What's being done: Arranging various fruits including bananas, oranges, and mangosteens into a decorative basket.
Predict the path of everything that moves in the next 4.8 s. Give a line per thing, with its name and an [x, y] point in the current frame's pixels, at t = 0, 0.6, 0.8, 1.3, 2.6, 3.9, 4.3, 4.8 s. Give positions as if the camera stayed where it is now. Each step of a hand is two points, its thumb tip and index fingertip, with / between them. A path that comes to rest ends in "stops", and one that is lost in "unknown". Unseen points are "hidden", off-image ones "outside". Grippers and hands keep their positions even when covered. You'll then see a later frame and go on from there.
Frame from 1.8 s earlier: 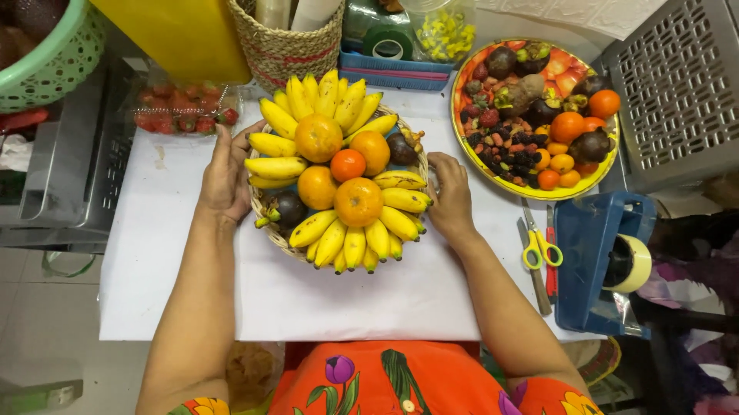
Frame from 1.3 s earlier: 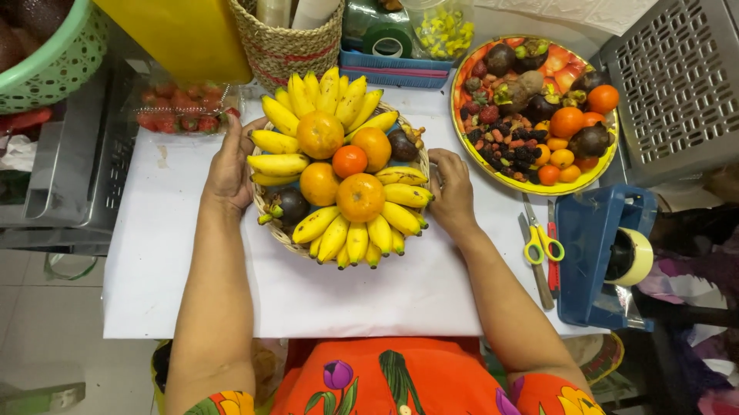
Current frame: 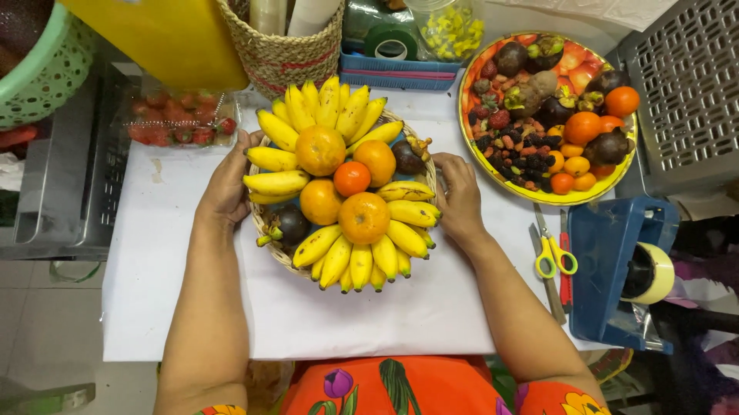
white tissue: hidden [451, 188] [499, 160] hidden [568, 105] hidden hidden hidden
left hand: [242, 130]/[281, 128] [240, 127]/[281, 125] [241, 128]/[281, 124] [244, 128]/[279, 127] [256, 136]/[278, 128] [271, 142]/[282, 135] stops
right hand: [432, 174]/[426, 162] [474, 162]/[456, 152] [518, 126]/[517, 110] [530, 120]/[514, 79] [532, 81]/[530, 72] [520, 68]/[503, 58] [500, 75]/[499, 69] [523, 78]/[543, 77]

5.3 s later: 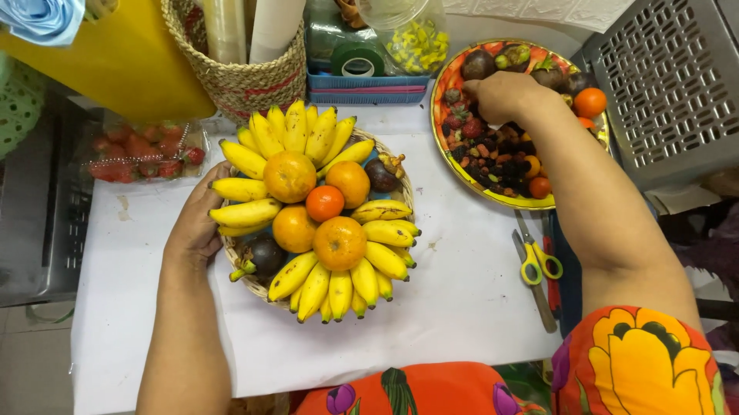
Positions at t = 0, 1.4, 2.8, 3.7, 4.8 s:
white tissue: hidden [496, 131] hidden [508, 125] [503, 150]
left hand: [244, 176]/[255, 162] [241, 175]/[255, 158] [241, 175]/[253, 157] [237, 174]/[250, 159] [226, 167]/[249, 159]
right hand: [502, 114]/[463, 86] [462, 129]/[478, 115] [497, 87]/[499, 80] [489, 105]/[478, 111] [483, 136]/[473, 128]

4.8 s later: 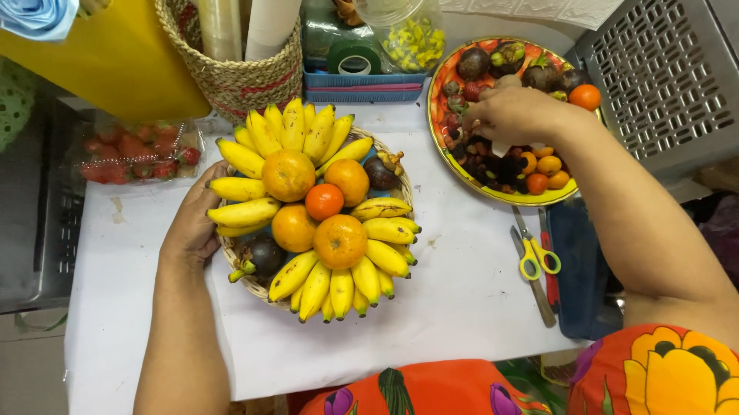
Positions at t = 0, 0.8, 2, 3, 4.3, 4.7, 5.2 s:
bright orange tangerine: [551, 130] [551, 130] [551, 130] [551, 130] [569, 113] [563, 122] [555, 130]
white tissue: [501, 146] [532, 145] hidden [577, 113] [575, 141] [577, 145] [594, 147]
left hand: [224, 168]/[247, 159] [229, 165]/[252, 158] [231, 176]/[245, 159] [235, 172]/[248, 158] stops
right hand: [481, 133]/[471, 125] [511, 136]/[509, 114] [476, 107]/[471, 99] [558, 101]/[548, 88] [552, 122]/[581, 104] [548, 137]/[572, 101] [570, 163]/[593, 111]

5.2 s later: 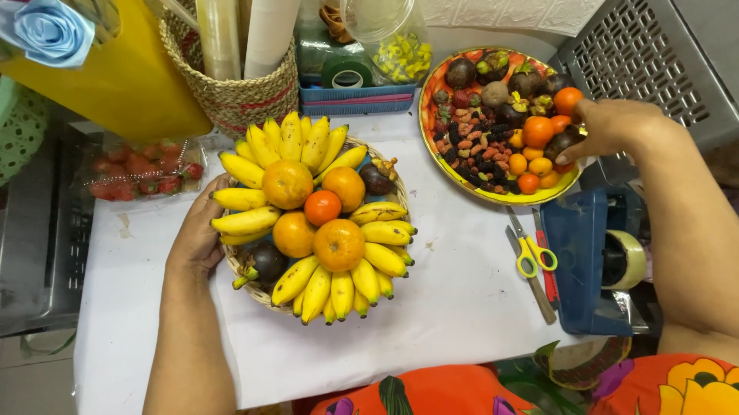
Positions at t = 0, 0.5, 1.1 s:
dark mangosteen with stem: [565, 145] [566, 147] [579, 106]
white tissue: [577, 147] [593, 147] [597, 132]
right hand: [555, 163]/[575, 113] [571, 141]/[582, 112] [572, 123]/[598, 96]

